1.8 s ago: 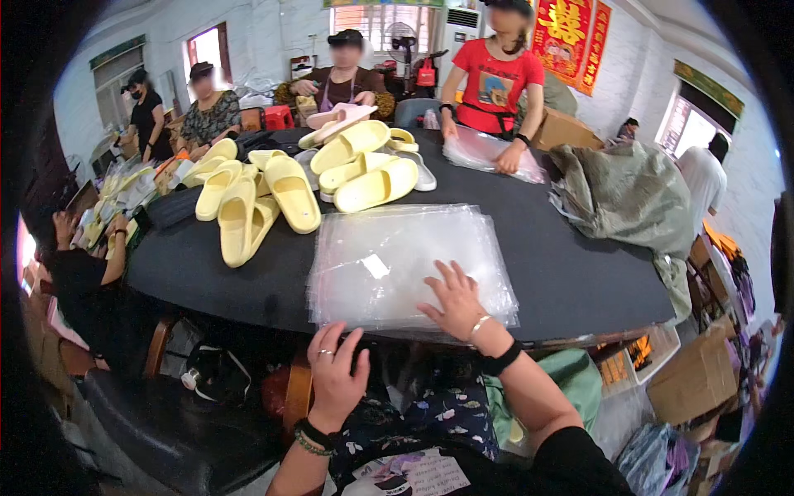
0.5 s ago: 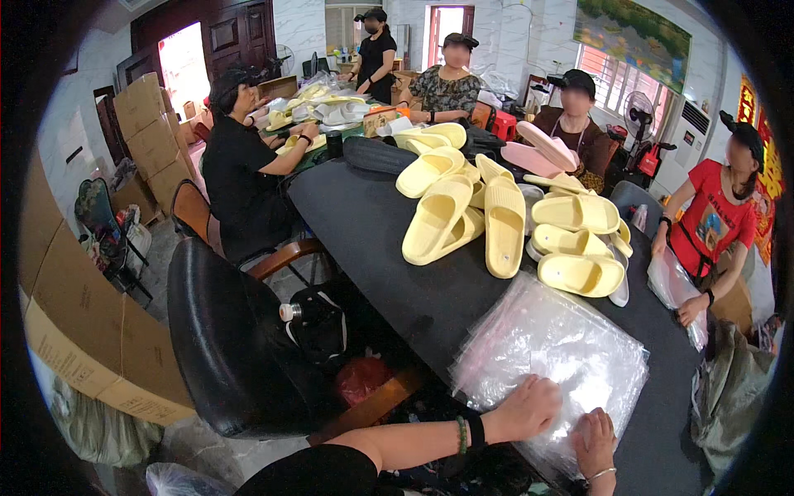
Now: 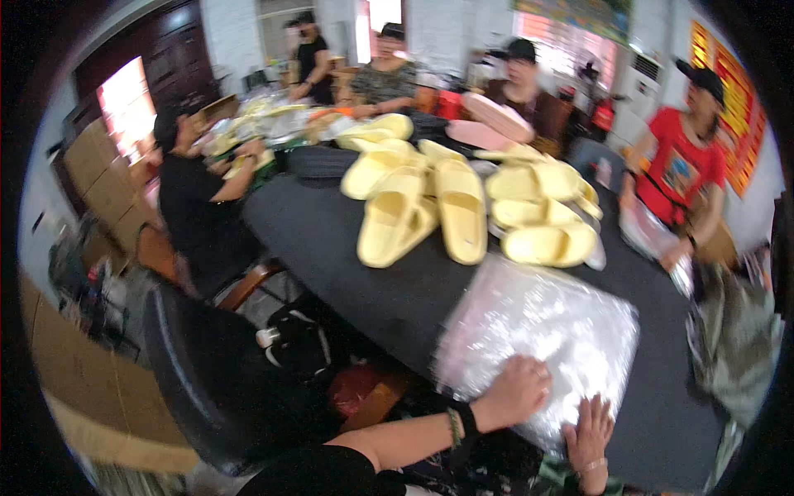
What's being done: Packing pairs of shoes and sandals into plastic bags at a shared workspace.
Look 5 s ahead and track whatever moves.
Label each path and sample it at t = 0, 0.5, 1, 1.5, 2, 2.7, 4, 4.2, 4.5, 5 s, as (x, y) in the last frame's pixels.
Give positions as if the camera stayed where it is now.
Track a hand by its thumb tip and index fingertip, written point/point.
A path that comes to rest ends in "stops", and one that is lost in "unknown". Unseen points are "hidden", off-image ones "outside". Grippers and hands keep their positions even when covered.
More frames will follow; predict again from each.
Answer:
left hand: (544, 396)/(547, 381) (549, 419)/(556, 400) (539, 401)/(552, 384) (531, 394)/(539, 373) (555, 426)/(562, 394) outside/(594, 494) outside/(602, 495) outside outside outside
right hand: (566, 426)/(586, 402) (569, 432)/(593, 406) outside outside outside outside outside (547, 481)/(563, 469) (521, 459)/(534, 441) (516, 481)/(526, 464)

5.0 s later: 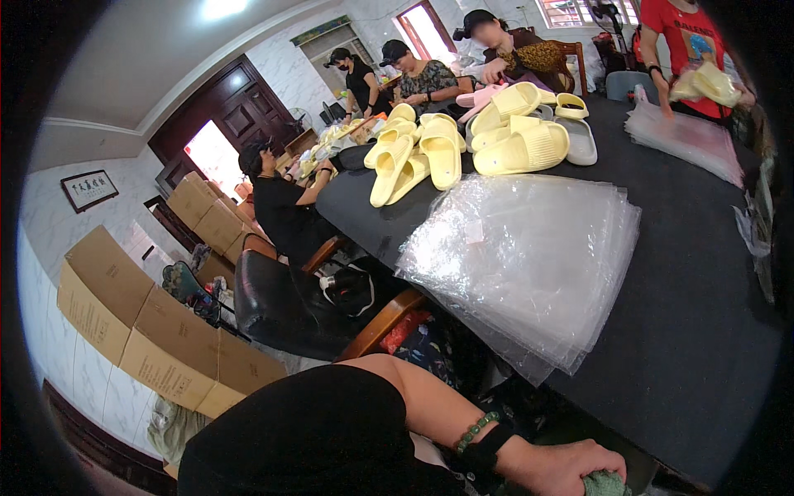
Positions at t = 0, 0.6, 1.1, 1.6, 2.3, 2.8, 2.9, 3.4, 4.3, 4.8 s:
green woven sack: (603, 484) (591, 481) (600, 494) outside outside outside outside outside outside outside
bundle of bagged white slippers: hidden hidden outside hidden (687, 247) (701, 275) stops
left hand: outside/(618, 490) (574, 464)/(614, 446) (582, 448)/(605, 428) (538, 454)/(567, 441) (505, 445)/(532, 436) (508, 444)/(532, 439) (511, 454)/(535, 451) (516, 472)/(538, 472) (508, 481)/(530, 480) (516, 485)/(528, 479)
right hand: (554, 449)/(571, 430) (589, 478)/(604, 460) outside unknown

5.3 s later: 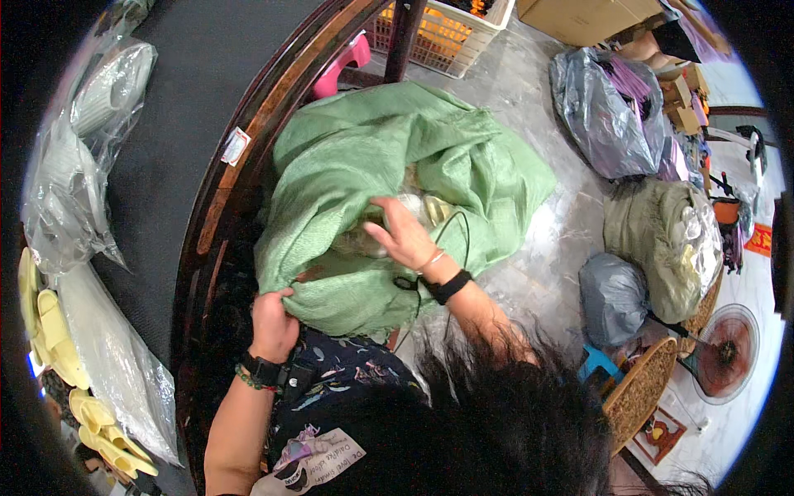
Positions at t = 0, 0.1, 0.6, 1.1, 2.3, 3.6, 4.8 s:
green woven sack: (397, 198) (383, 203) (378, 210) (368, 186) (311, 214) (175, 458) (175, 458)
bagged pair of white slippers: (409, 211) (409, 211) (409, 211) (403, 212) (445, 221) hidden hidden
pair of yellow slippers: (437, 211) (437, 211) (437, 211) (438, 214) hidden hidden outside
left hand: (290, 291)/(293, 269) (286, 294)/(289, 272) (305, 318)/(305, 288) (295, 309)/(296, 287) (278, 317)/(276, 293) (250, 370)/(254, 342) (241, 383)/(240, 359)
right hand: (367, 235)/(372, 211) (411, 256)/(419, 240) (420, 248)/(463, 216) (406, 251)/(429, 208) (470, 242)/(479, 228) (137, 29)/(117, 36) outside

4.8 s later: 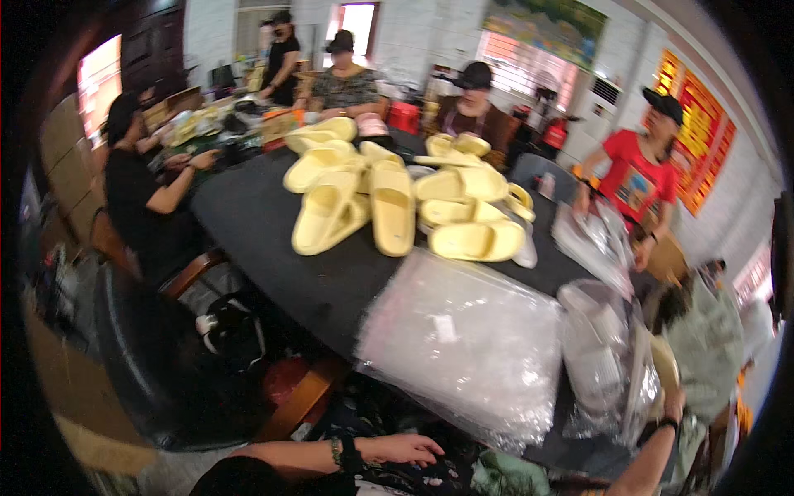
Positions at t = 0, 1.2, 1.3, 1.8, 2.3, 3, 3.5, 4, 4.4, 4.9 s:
pair of yellow slippers: (664, 366) (463, 323) (452, 325) (451, 326) (475, 329) (442, 304) stops
clear plastic bag: (661, 366) (462, 326) (449, 329) (459, 335) (482, 339) (485, 340) (470, 331) (461, 334) stops
left hand: (432, 459)/(444, 455) (416, 362)/(432, 354) (413, 361)/(426, 351) (400, 351)/(391, 314) (440, 298)/(432, 282) (462, 347)/(486, 312) (500, 441)/(528, 418) (501, 440)/(529, 412) (482, 411)/(504, 390) (399, 296)/(408, 288)
right hand: (674, 369)/(670, 354) (530, 376)/(516, 344) (531, 392)/(514, 357) (568, 381)/(566, 361) (570, 378)/(565, 360) (562, 374)/(547, 350) (551, 294)/(557, 303) (561, 310)/(585, 272) (531, 408)/(558, 334) (523, 424)/(547, 349)

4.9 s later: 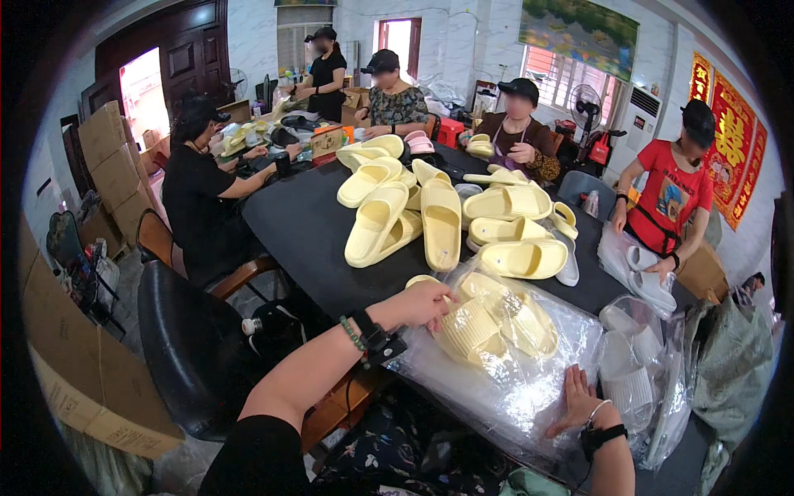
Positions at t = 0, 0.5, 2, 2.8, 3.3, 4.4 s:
pair of yellow slippers: (484, 320) (489, 328) (402, 206) (497, 332) (468, 312) (352, 155)
left hand: (447, 308)/(454, 302) (465, 314)/(483, 301) (413, 200)/(414, 195) (509, 324)/(509, 322) (476, 307)/(472, 302) (345, 147)/(348, 139)
right hand: (547, 439)/(573, 370) (546, 441)/(572, 371) (542, 436)/(569, 367) (508, 434)/(550, 399) unknown

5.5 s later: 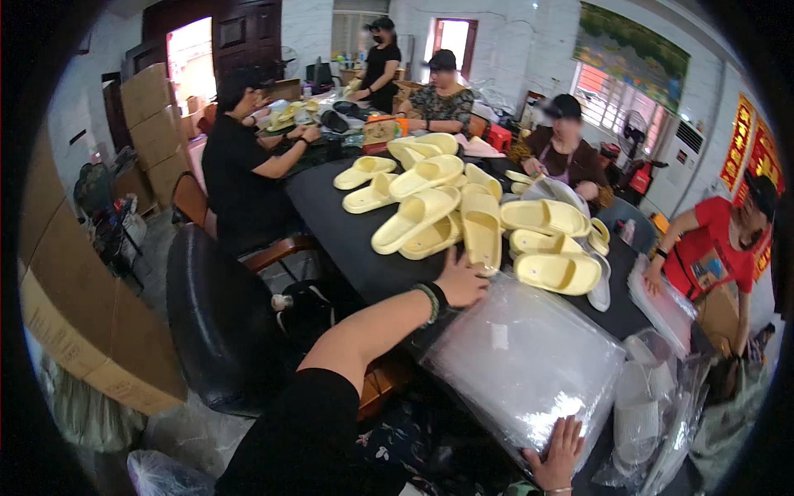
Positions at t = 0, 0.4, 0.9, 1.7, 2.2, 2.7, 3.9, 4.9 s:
bagged pair of white slippers: (680, 422) (680, 422) (680, 422) (680, 422) (680, 422) (667, 436) (528, 334) (528, 334)
single yellow slipper: (481, 229) (479, 218) (480, 214) (495, 237) stops
left hand: (485, 298)/(488, 282) (466, 270)/(463, 253) (470, 254)/(458, 241) (442, 242)/(446, 217) (513, 403)/(530, 377) (513, 409)/(527, 385) (503, 398)/(512, 375) (514, 411)/(522, 389)
right hand: (523, 454)/(566, 421) (518, 450)/(563, 419) (517, 446)/(562, 419) (513, 441)/(556, 414) (542, 454)/(582, 419) (629, 483)/(676, 460) (588, 440)/(597, 409) unknown

